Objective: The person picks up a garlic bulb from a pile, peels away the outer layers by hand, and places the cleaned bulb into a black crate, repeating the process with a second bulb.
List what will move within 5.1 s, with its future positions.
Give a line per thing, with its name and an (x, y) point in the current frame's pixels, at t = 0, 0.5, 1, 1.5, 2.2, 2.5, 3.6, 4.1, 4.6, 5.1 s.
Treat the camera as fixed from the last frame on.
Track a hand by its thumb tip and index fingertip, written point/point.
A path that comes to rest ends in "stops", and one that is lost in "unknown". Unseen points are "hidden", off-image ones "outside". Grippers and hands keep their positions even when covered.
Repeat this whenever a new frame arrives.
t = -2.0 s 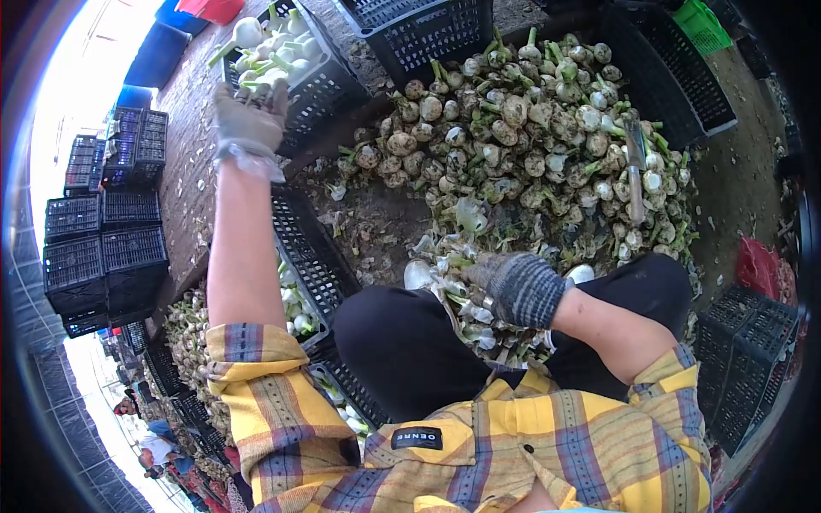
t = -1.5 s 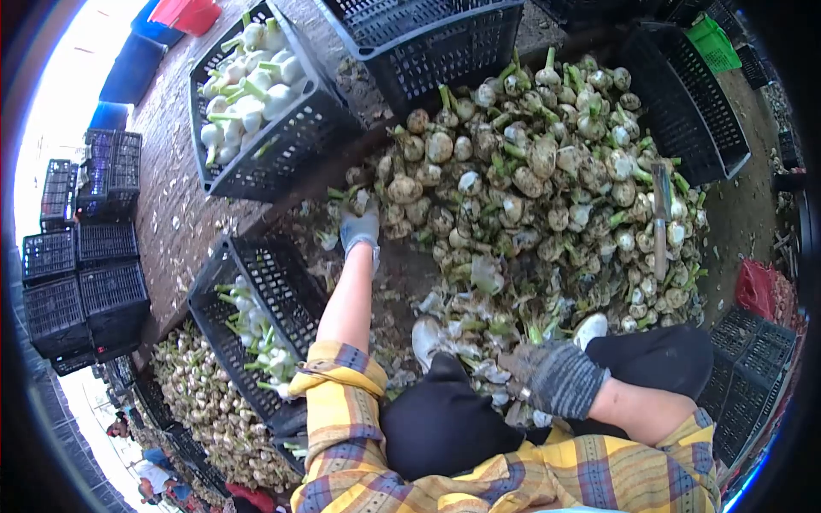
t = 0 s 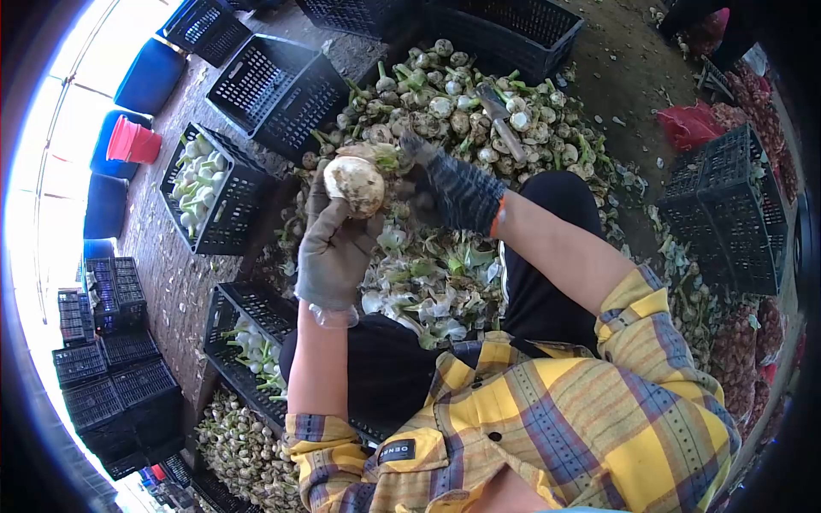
garlic bulb with thin pale stem: (354, 185) (364, 207) (364, 192) (358, 208) (357, 217) (325, 211) (336, 223) (351, 225) stops
small peeling knife: hidden (410, 188) (394, 198) (397, 226) (401, 281) (398, 264) (393, 221) (381, 207) stops
left hand: (339, 202)/(334, 165) (359, 197)/(342, 183) (367, 199)/(350, 181) (339, 198)/(350, 189) (338, 203)/(349, 204) (302, 208)/(325, 200) (307, 214)/(324, 201) (323, 216)/(332, 204) (325, 216)/(334, 206) (325, 218)/(341, 207)
right hand: (404, 138)/(390, 172) (410, 190)/(407, 196) (390, 191)/(382, 169) (391, 223)/(378, 214) (397, 282)/(379, 277) (425, 318)/(415, 318) (385, 225)/(382, 221) (370, 205)/(365, 206) (373, 205)/(368, 210) (380, 208)/(371, 214)

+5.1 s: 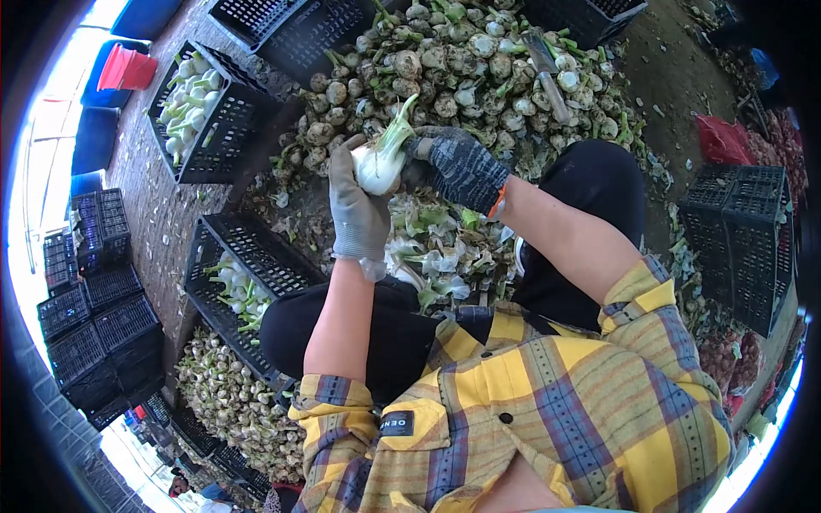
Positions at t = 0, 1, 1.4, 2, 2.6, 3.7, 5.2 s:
garlic bulb with thin pale stem: (376, 169) (396, 175) (394, 171) (382, 175) (385, 195) (362, 172) (383, 193)
small peeling knife: (418, 147) (416, 156) (417, 153) (420, 146) (417, 163) (428, 164) (398, 173)
left hand: (338, 149)/(360, 137) (407, 167)/(400, 148) (404, 162)/(397, 146) (350, 157)/(369, 152) (345, 156)/(366, 141) (335, 155)/(349, 150) (345, 158)/(379, 159)
right hand: (412, 145)/(398, 151) (417, 167)/(416, 165) (419, 162)/(417, 161) (407, 146)/(393, 153) (404, 162)/(403, 158) (414, 161)/(408, 158) (382, 171)/(392, 188)

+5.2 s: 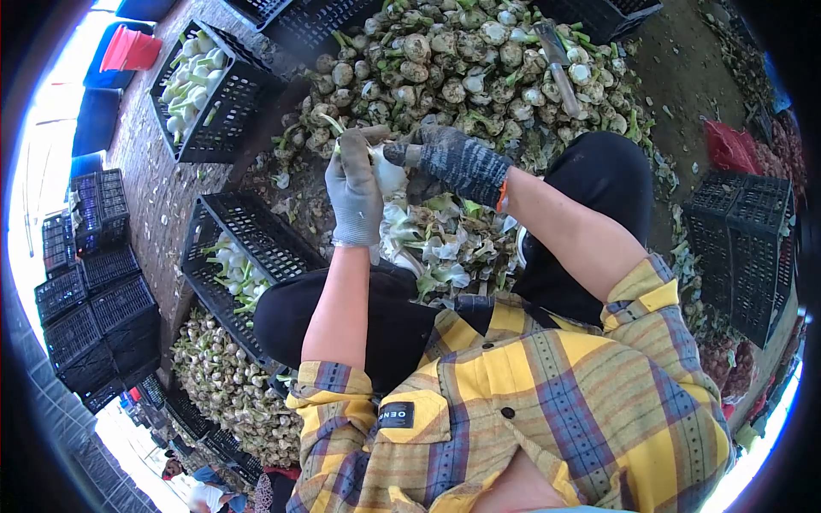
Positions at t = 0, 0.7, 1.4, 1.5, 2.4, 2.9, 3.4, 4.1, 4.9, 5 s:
garlic bulb with thin pale stem: (387, 173) (374, 152) (361, 161) (370, 165) (364, 176) (154, 103) hidden hidden hidden hidden
garlic bulb with thick green stem: hidden hidden hidden hidden hidden hidden hidden (284, 133) (404, 149) (415, 152)
small peeling knife: (404, 154) (423, 142) (421, 185) (413, 171) hidden hidden (409, 146) (414, 150) (419, 184) (431, 175)
left hand: (349, 135)/(384, 139) (347, 135)/(365, 128) (324, 140)/(352, 128) (323, 137)/(362, 125) (342, 159)/(367, 158) (136, 116)/(160, 89) (269, 145)/(271, 146) (285, 135)/(280, 136) (419, 149)/(388, 142) (418, 131)/(402, 134)
right hand: (388, 150)/(397, 169) (412, 138)/(401, 139) (407, 189)/(403, 168) (400, 175)/(395, 160) (502, 147)/(465, 164) (506, 218)/(471, 234) (397, 135)/(400, 152) (401, 140)/(401, 152) (419, 181)/(415, 155) (423, 178)/(424, 155)

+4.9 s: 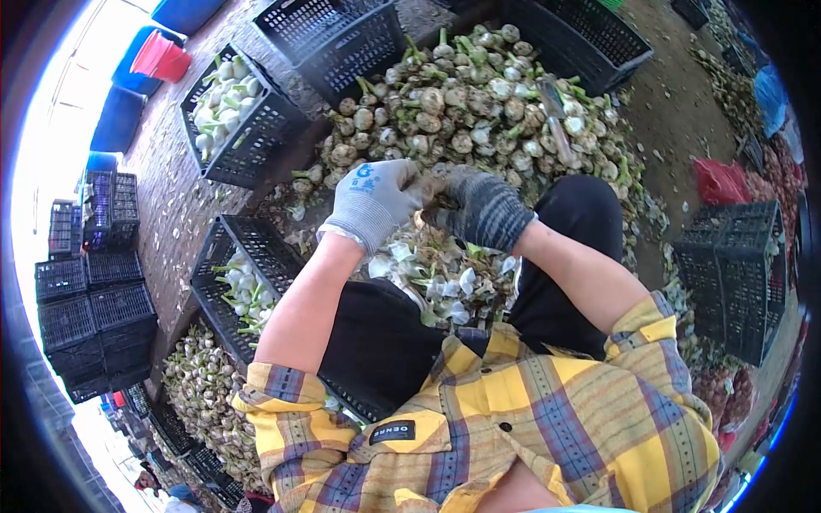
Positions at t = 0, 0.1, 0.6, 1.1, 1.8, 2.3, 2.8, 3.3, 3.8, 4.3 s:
garlic bulb with thick green stem: (423, 187) (432, 190) (422, 196) (418, 199) (416, 200) (420, 197) (414, 199) (357, 196) (408, 218) (413, 212)
small peeling knife: (434, 217) (443, 210) (444, 188) (440, 188) (444, 184) (446, 181) (442, 187) (434, 213) (423, 201) (435, 207)
left hand: (436, 187)/(411, 181) (438, 172)/(423, 175) (396, 178)/(403, 162) (396, 178)/(405, 168) (400, 180)/(413, 181) (406, 181)/(415, 181) (402, 185)/(416, 186) (324, 179)/(350, 174) (397, 185)/(416, 185) (395, 183)/(413, 185)
right hand: (433, 214)/(432, 193) (437, 212)/(438, 194) (435, 188)/(429, 187) (428, 187)/(427, 182) (439, 181)/(436, 176) (440, 179)/(434, 176) (436, 183)/(432, 176) (435, 220)/(419, 208) (410, 201)/(410, 207) (426, 204)/(424, 202)

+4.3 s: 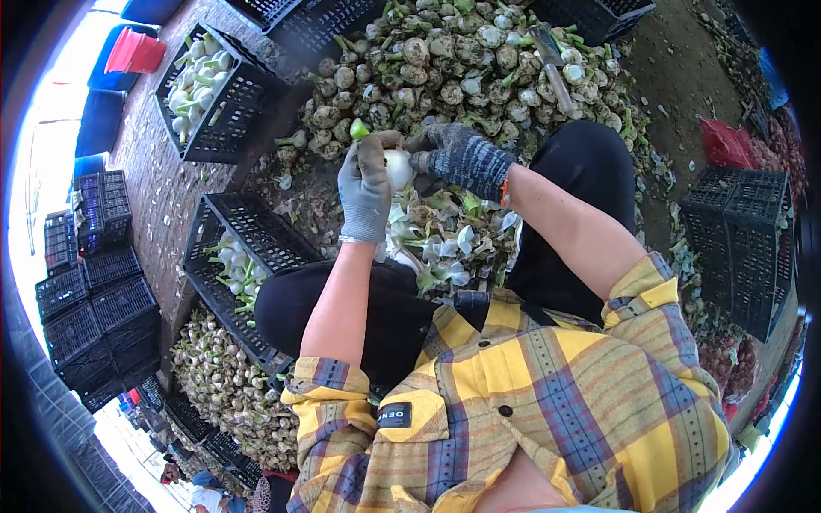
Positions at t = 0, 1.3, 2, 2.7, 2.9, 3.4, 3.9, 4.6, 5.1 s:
garlic bulb with thick green stem: (395, 169) (393, 163) (376, 159) (382, 162) (389, 163) (369, 165) (391, 170) (390, 163) (375, 162)
left hand: (370, 138)/(393, 139) (358, 135)/(388, 138) (336, 132)/(367, 132) (350, 132)/(374, 131) (378, 136)/(375, 128) (340, 136)/(352, 120) (360, 134)/(382, 136) (360, 133)/(374, 129) (335, 138)/(361, 127)
right hand: (409, 159)/(408, 157) (396, 150)/(398, 159) (414, 147)/(419, 147) (403, 146)/(408, 156) (405, 169)/(413, 157) (417, 137)/(412, 131) (401, 156)/(398, 160) (396, 149)/(395, 157) (409, 153)/(414, 149)

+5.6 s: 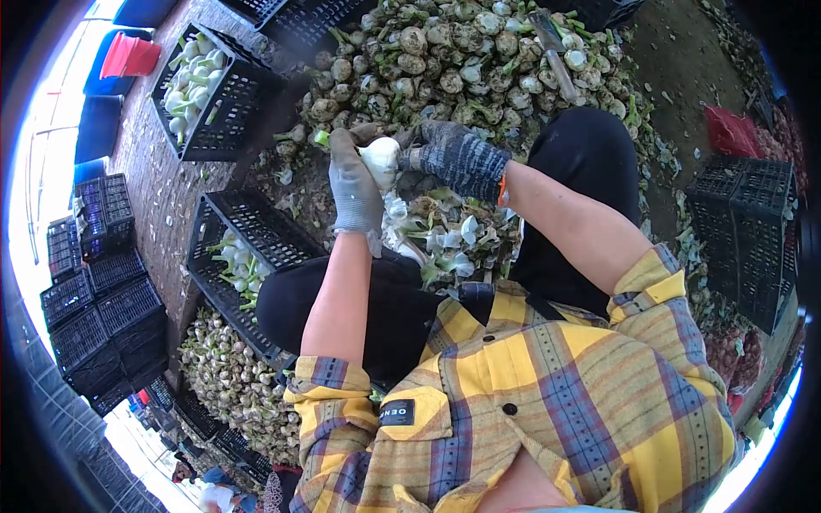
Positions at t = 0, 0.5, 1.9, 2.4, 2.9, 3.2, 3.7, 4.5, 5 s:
garlic bulb with thick green stem: (381, 162) (375, 165) (229, 375) hidden hidden hidden hidden hidden hidden
dirty garlic bulb: hidden hidden hidden hidden hidden (309, 132) (316, 128) (405, 116) (408, 111)
small peeling knife: (410, 159) (413, 170) hidden hidden hidden hidden hidden (430, 100) (432, 95)
left hand: (338, 131)/(372, 129) (331, 132)/(369, 132) (223, 371)/(221, 361) (327, 428)/(338, 432) (282, 221)/(280, 213) (315, 130)/(300, 130) (311, 122)/(304, 130) (389, 79)/(376, 58) (380, 84)/(389, 73)
right hand: (399, 160)/(402, 158) (403, 163)/(383, 154) (433, 65)/(384, 95) (436, 102)/(415, 117) (472, 60)/(426, 82) (418, 22)/(398, 46) (395, 73)/(399, 103) (417, 93)/(423, 113) (418, 96)/(422, 105)

